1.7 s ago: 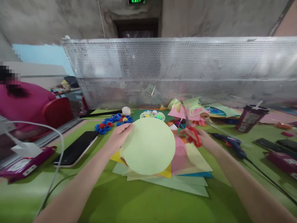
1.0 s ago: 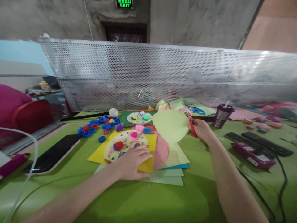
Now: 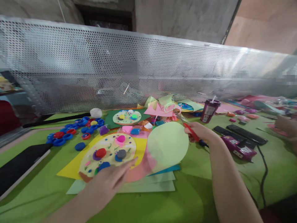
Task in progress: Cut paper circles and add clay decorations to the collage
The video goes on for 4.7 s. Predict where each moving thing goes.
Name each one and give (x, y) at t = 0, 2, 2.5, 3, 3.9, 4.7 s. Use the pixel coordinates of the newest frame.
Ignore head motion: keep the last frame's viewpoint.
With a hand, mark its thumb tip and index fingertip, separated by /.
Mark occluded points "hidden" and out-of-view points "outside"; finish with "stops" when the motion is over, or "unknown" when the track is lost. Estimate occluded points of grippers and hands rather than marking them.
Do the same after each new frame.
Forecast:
light green paper circle: (167, 147) (153, 154) stops
red-handled scissors: (190, 130) hidden (217, 123) stops
dark green sheet with snail collage: (127, 118) (127, 118) (127, 118) (127, 118) (121, 116) (125, 118)

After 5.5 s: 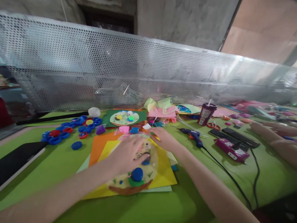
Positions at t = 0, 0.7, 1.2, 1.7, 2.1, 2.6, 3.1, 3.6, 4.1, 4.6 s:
green clay in clear wrapper: (155, 131) (155, 131) (152, 128) (132, 140) (133, 145) (132, 145) (134, 147) (135, 141) (140, 144) (140, 142)
left hand: (148, 155)/(147, 141) (134, 155)/(132, 142) (133, 152)/(132, 138) (133, 147)/(134, 133) (131, 148)/(135, 138) (131, 149)/(134, 142) (140, 156)/(140, 154) (132, 144)/(133, 152) (128, 142)/(128, 135) (126, 144)/(129, 132)
right hand: (151, 137)/(148, 133) (157, 134)/(157, 127) (154, 134)/(155, 119) (140, 138)/(140, 135) (139, 143)/(142, 149) (139, 140)/(144, 148) (134, 151)/(139, 158) (136, 156)/(140, 136) (140, 149)/(138, 139) (138, 149)/(136, 141)

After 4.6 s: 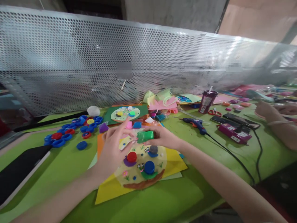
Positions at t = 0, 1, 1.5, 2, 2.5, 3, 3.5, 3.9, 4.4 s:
green clay in clear wrapper: (145, 136) (146, 135) (146, 138) (145, 140) (146, 142) (145, 136) (145, 137) (148, 134) (144, 140)
left hand: (132, 139)/(133, 127) (136, 138)/(118, 113) (135, 140)/(113, 116) (135, 143)/(113, 118) (141, 149)/(122, 120) (135, 137)/(115, 113) (133, 136)/(118, 112) (141, 149)/(129, 120) (136, 143)/(120, 114)
right hand: (144, 142)/(141, 135) (146, 134)/(141, 132) (145, 136)/(140, 134) (142, 138)/(138, 136) (143, 139)/(139, 137) (144, 136)/(141, 130) (147, 140)/(143, 133) (146, 135)/(144, 131) (146, 142)/(142, 137)

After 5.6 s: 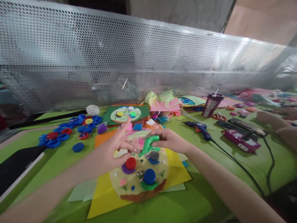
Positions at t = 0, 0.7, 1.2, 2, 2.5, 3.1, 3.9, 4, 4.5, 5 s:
green clay in clear wrapper: (149, 144) (148, 145) (148, 143) (149, 149) (150, 143) (147, 148) (148, 138) (149, 135) (149, 133) (150, 139)
left hand: (133, 151)/(132, 122) (138, 151)/(126, 118) (138, 146)/(125, 118) (141, 158)/(131, 123) (139, 146)/(125, 117) (138, 148)/(127, 124) (137, 138)/(120, 112) (135, 139)/(122, 112) (134, 138)/(121, 107) (140, 145)/(127, 114)
right hand: (151, 146)/(146, 141) (148, 146)/(145, 141) (146, 140)/(148, 145) (147, 151)/(147, 144) (147, 151)/(145, 139) (148, 149)/(138, 142) (144, 142)/(141, 132) (144, 141)/(143, 130) (145, 138)/(145, 127) (143, 141)/(146, 141)

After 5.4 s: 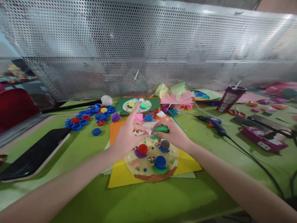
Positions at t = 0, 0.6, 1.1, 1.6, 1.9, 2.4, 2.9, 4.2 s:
green clay in clear wrapper: (160, 131) (158, 131) (162, 132) (159, 135) (159, 137) (163, 133) (163, 135) (178, 129)
left hand: (150, 133)/(139, 104) (149, 128)/(138, 105) (153, 128)/(150, 126) (152, 132)/(143, 110) (150, 135)/(151, 117) (149, 127)/(138, 112) (152, 137)/(144, 107) (146, 130)/(143, 120)
right hand: (153, 133)/(154, 131) (151, 138)/(152, 123) (153, 135)/(155, 132) (151, 141)/(153, 133) (151, 144)/(151, 136) (157, 137)/(158, 132) (155, 142)/(156, 134) (172, 118)/(174, 114)

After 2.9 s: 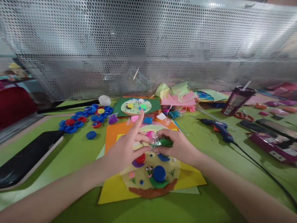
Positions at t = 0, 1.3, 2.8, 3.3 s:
green clay in clear wrapper: (163, 142) (179, 134) (176, 134) (176, 134)
left hand: (150, 145)/(142, 111) (144, 136)/(141, 124) (54, 135)/(52, 129) unknown
right hand: (154, 150)/(155, 140) (173, 121)/(175, 117) (167, 132)/(162, 130) (168, 132)/(164, 132)

